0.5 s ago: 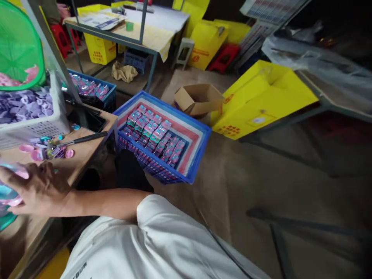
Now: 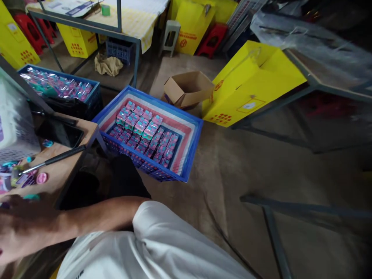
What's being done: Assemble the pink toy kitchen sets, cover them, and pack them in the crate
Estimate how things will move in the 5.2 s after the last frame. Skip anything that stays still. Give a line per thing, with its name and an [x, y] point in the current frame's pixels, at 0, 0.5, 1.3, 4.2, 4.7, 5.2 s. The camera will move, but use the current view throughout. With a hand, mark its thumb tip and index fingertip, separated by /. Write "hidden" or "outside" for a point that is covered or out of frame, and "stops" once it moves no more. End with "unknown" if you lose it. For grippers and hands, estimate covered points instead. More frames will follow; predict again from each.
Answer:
pink toy kitchen set with clear cover: hidden [145, 138] [121, 125] [122, 125] hidden hidden
pink toy kitchen set with clear cover: hidden hidden [110, 133] [131, 130] hidden hidden

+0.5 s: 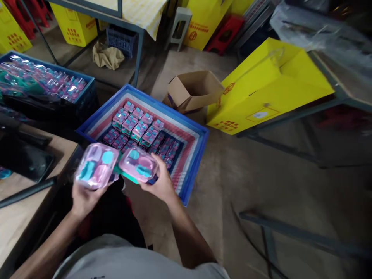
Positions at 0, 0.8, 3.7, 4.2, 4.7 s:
pink toy kitchen set with clear cover: [138, 165] [116, 129] [117, 128] hidden hidden
pink toy kitchen set with clear cover: hidden [103, 140] [127, 135] hidden hidden
right hand: [137, 181]/[148, 155] [117, 134]/[120, 125] [125, 138]/[133, 138] unknown

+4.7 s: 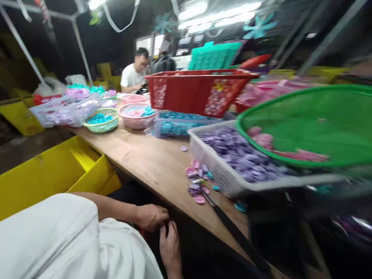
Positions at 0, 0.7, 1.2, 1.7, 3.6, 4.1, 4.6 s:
left hand: [167, 227]/[173, 225] [54, 175]/[60, 173] unknown
right hand: [162, 221]/[161, 220] [86, 166]/[87, 168] [114, 159]/[115, 160] [65, 173]/[67, 176] unknown

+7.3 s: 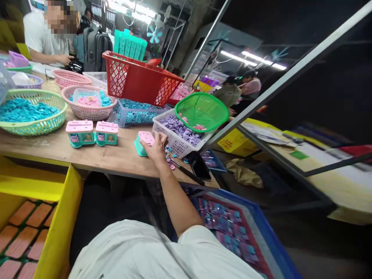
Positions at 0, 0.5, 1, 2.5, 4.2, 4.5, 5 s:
pink and teal toy kitchen base: [107, 133] [107, 133] hidden [144, 110] stops
pink and teal toy kitchen base: [145, 143] [152, 137] [163, 139] [155, 139] [147, 137] stops
pink and teal toy kitchen base: hidden [118, 155] [129, 144] [129, 131] hidden hidden hidden
right hand: [142, 142]/[150, 133] [143, 145]/[142, 137] [138, 155]/[131, 139] [154, 144]/[155, 130] [187, 115]/[181, 115] [180, 122]/[179, 119] [182, 123]/[179, 124]

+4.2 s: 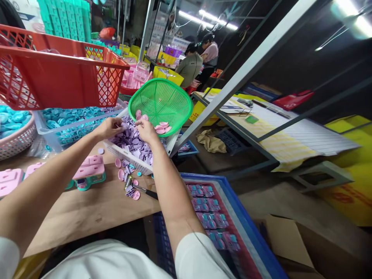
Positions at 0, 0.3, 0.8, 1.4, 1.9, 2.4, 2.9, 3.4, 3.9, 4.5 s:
handful of small purple plastic parts: hidden hidden hidden hidden [133, 127] [91, 148] [98, 158] [99, 157] [101, 173] [32, 204]
left hand: [125, 129]/[123, 128] [118, 115]/[121, 118] [134, 135]/[126, 137] [128, 134]/[128, 132] [135, 128]/[132, 125] [90, 153]/[92, 157] [96, 161]/[89, 163] [96, 159]/[91, 163] [94, 179]/[94, 173] [39, 204]/[48, 205]
right hand: [139, 125]/[133, 124] [133, 135]/[133, 130] [136, 136]/[134, 136] [138, 126]/[141, 131] [135, 119]/[137, 126] [90, 151]/[89, 142] [99, 158]/[100, 162] [97, 159]/[100, 160] [98, 162]/[105, 161] [41, 203]/[34, 201]

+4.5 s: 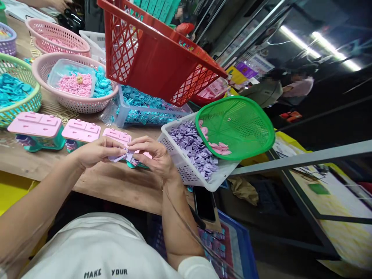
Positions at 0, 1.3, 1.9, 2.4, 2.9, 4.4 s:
handful of small purple plastic parts: [124, 155] [121, 131] [93, 120] [93, 124] [59, 121] [41, 115]
left hand: [131, 158]/[125, 161] [129, 129]/[121, 133] [97, 120]/[91, 122] [96, 127]/[89, 127] [44, 87]/[78, 115] [44, 113]/[33, 115]
right hand: [135, 158]/[129, 153] [127, 131]/[127, 129] [94, 119]/[94, 122] [95, 125]/[93, 128] [59, 131]/[58, 120] [55, 107]/[45, 106]

